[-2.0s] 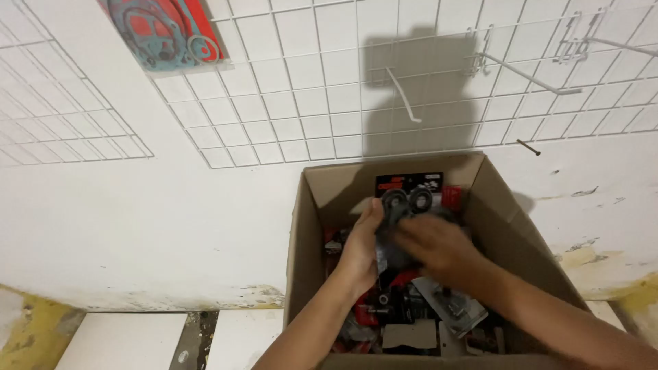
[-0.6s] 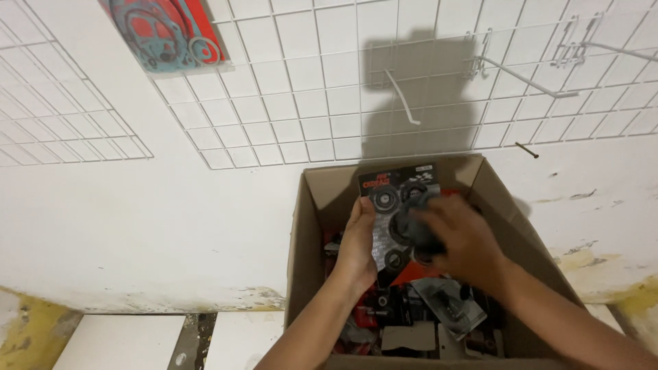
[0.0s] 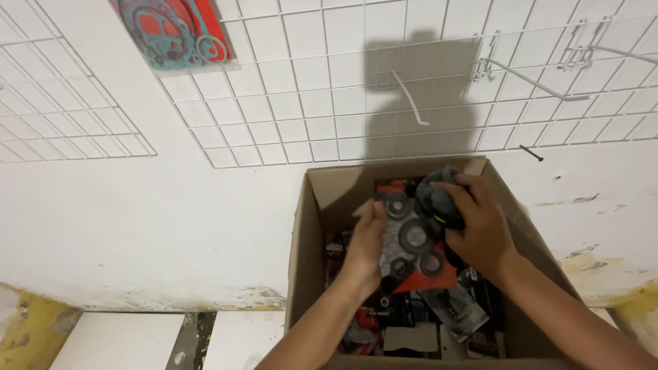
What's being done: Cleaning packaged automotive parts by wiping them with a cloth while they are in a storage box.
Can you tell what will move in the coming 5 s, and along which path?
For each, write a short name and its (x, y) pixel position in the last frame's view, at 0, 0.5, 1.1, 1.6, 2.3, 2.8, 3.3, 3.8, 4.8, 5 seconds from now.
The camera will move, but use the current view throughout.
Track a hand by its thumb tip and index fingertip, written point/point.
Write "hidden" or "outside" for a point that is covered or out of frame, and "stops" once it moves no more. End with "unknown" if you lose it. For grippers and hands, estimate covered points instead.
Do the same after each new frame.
carded pack of black oil seals: (413, 234) (423, 249) (420, 243) (414, 232) (418, 253) (410, 239) (396, 221) (397, 224) (422, 219) (411, 247)
grey cloth with yellow and black trim: (440, 197) (419, 219) (434, 198) (413, 225) (418, 230) (423, 221) (450, 240) (412, 251) (405, 245) (430, 209)
left hand: (379, 205)/(369, 204) (396, 208)/(391, 208) (391, 209)/(388, 210) (381, 205)/(391, 200) (386, 205)/(387, 208) (370, 211)/(369, 206) (351, 192)/(352, 190) (347, 203)/(370, 181) (365, 197)/(409, 201) (367, 197)/(406, 204)
right hand: (453, 222)/(439, 182) (435, 258)/(411, 209) (447, 224)/(430, 185) (427, 254)/(410, 219) (424, 254)/(412, 221) (439, 251)/(418, 212) (439, 204)/(431, 200) (410, 277)/(395, 230) (406, 279)/(386, 222) (421, 223)/(425, 176)

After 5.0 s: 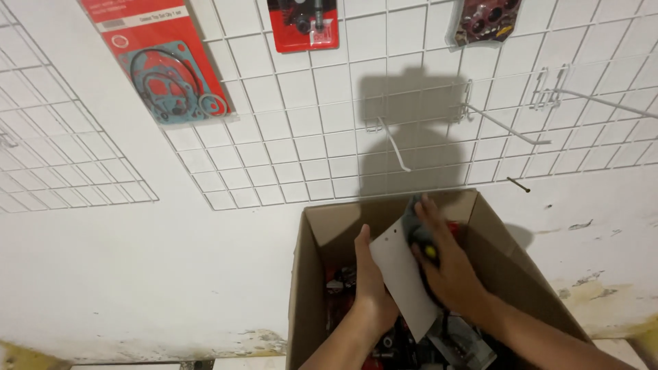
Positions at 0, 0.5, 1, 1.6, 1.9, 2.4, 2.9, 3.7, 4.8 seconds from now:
carded pack of black oil seals: (406, 275) (412, 249) (403, 251) (398, 241) (384, 242) (386, 244) (392, 243) (403, 254) (405, 266)
grey cloth with yellow and black trim: (422, 238) (400, 277) (399, 268) (426, 246) (416, 254) (407, 261) (401, 279) (404, 290) (413, 252)
left hand: (361, 229)/(400, 234) (359, 230)/(399, 242) (358, 224)/(399, 227) (408, 250)/(411, 240) (359, 235)/(380, 222) (353, 229)/(386, 224) (334, 235)/(366, 235) (363, 224)/(392, 244) (372, 217)/(401, 232)
right hand: (415, 252)/(415, 206) (402, 317)/(379, 259) (402, 293)/(380, 246) (420, 260)/(422, 238) (414, 269)/(409, 221) (432, 295)/(396, 234) (413, 308)/(376, 260) (428, 326)/(385, 268) (429, 281)/(390, 246)

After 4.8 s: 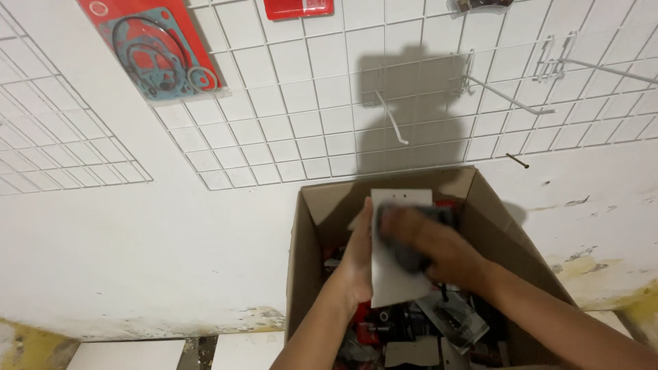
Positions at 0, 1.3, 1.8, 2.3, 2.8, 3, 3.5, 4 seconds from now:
carded pack of black oil seals: (401, 249) (377, 229) (397, 243) (404, 250) (403, 244) (404, 251) (399, 247) (406, 236)
grey cloth with yellow and black trim: (409, 234) (410, 234) (418, 222) (401, 232) (395, 241) (420, 215) (413, 224) (400, 239)
left hand: (367, 200)/(397, 215) (328, 212)/(357, 206) (356, 210)/(377, 221) (372, 214)/(390, 224) (364, 211)/(384, 220) (377, 195)/(381, 226) (372, 192)/(378, 221) (369, 193)/(376, 221)
right hand: (425, 264)/(386, 229) (433, 270)/(398, 208) (437, 253)/(414, 189) (420, 260)/(395, 204) (418, 272)/(377, 214) (436, 237)/(414, 178) (415, 232)/(404, 186) (408, 253)/(382, 209)

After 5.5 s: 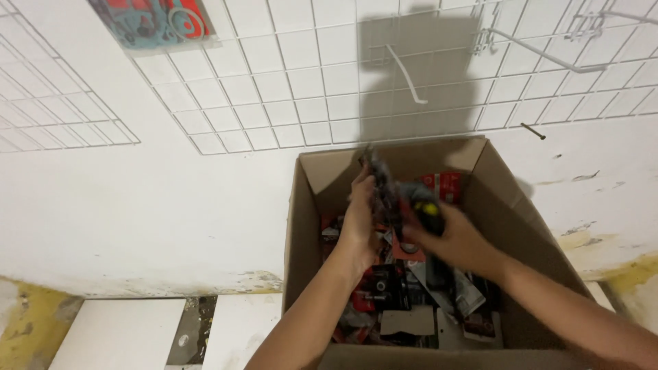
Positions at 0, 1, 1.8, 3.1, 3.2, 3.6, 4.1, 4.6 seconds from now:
carded pack of black oil seals: (382, 197) (398, 184) (397, 196) (421, 228) (422, 216) (417, 213) (412, 209) (387, 189)
grey cloth with yellow and black trim: (425, 211) (413, 213) (418, 219) (436, 195) (452, 178) (446, 175) (436, 182) (415, 211)
left hand: (362, 158)/(366, 184) (360, 171)/(360, 168) (365, 174)/(362, 173) (403, 205)/(399, 185) (389, 190)/(379, 188) (387, 184)/(379, 185) (379, 182)/(378, 179) (350, 176)/(350, 166)
right hand: (406, 238)/(410, 209) (411, 216)/(383, 187) (437, 226)/(404, 201) (418, 202)/(404, 181) (450, 190)/(433, 156) (448, 204)/(419, 157) (455, 200)/(430, 171) (434, 235)/(409, 201)

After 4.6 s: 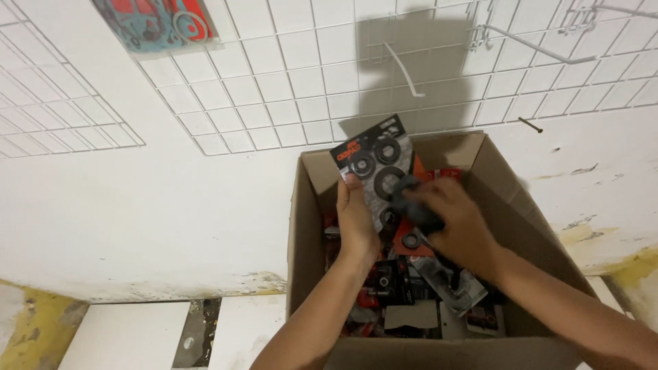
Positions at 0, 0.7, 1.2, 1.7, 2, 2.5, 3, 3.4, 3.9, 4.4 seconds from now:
carded pack of black oil seals: (389, 184) (382, 179) (400, 184) (401, 183) (402, 188) (389, 179) (387, 180) (384, 179) (399, 184) (401, 188)
grey cloth with yellow and black trim: (416, 206) (419, 204) (411, 217) (404, 225) (412, 226) (418, 229) (420, 203) (423, 199) stops
left hand: (352, 172)/(351, 162) (342, 170)/(342, 164) (365, 172)/(366, 168) (365, 170)/(362, 168) (365, 171)/(363, 175) (347, 166)/(353, 158) (344, 165)/(348, 162) (341, 165)/(341, 168) (362, 173)/(363, 164) (369, 173)/(365, 169)
right hand: (436, 229)/(410, 196) (432, 222)/(410, 190) (410, 234)/(397, 209) (410, 246)/(392, 222) (408, 246)/(389, 226) (426, 265)/(395, 218) (430, 216)/(408, 189) (437, 218)/(417, 186) (431, 218)/(410, 185) (433, 208)/(414, 180)

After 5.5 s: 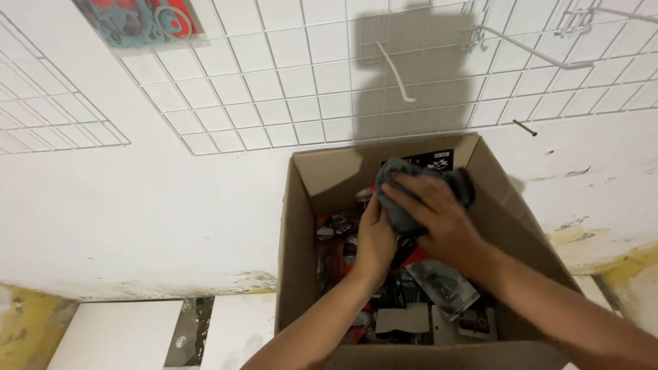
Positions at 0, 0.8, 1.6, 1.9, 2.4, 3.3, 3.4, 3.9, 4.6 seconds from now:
carded pack of black oil seals: (416, 208) (401, 192) (425, 225) (400, 205) (412, 228) (427, 209) (429, 200) (403, 213) (381, 194)
grey cloth with yellow and black trim: (411, 192) (407, 236) (428, 177) (400, 229) (405, 223) (485, 200) (485, 193) (438, 211) (388, 221)
left hand: (389, 196)/(385, 183) (364, 169)/(359, 175) (399, 190)/(393, 186) (363, 180)/(360, 180) (370, 186)/(377, 177) (408, 171)/(390, 168) (422, 201)/(386, 183) (387, 240)/(392, 201) (370, 221)/(370, 196)
right hand: (414, 211)/(385, 189) (402, 278)/(386, 219) (447, 200)/(424, 151) (417, 242)/(382, 211) (408, 237)/(379, 212) (436, 195)/(469, 154) (443, 187)/(477, 154) (425, 240)/(440, 181) (404, 251)/(380, 198)

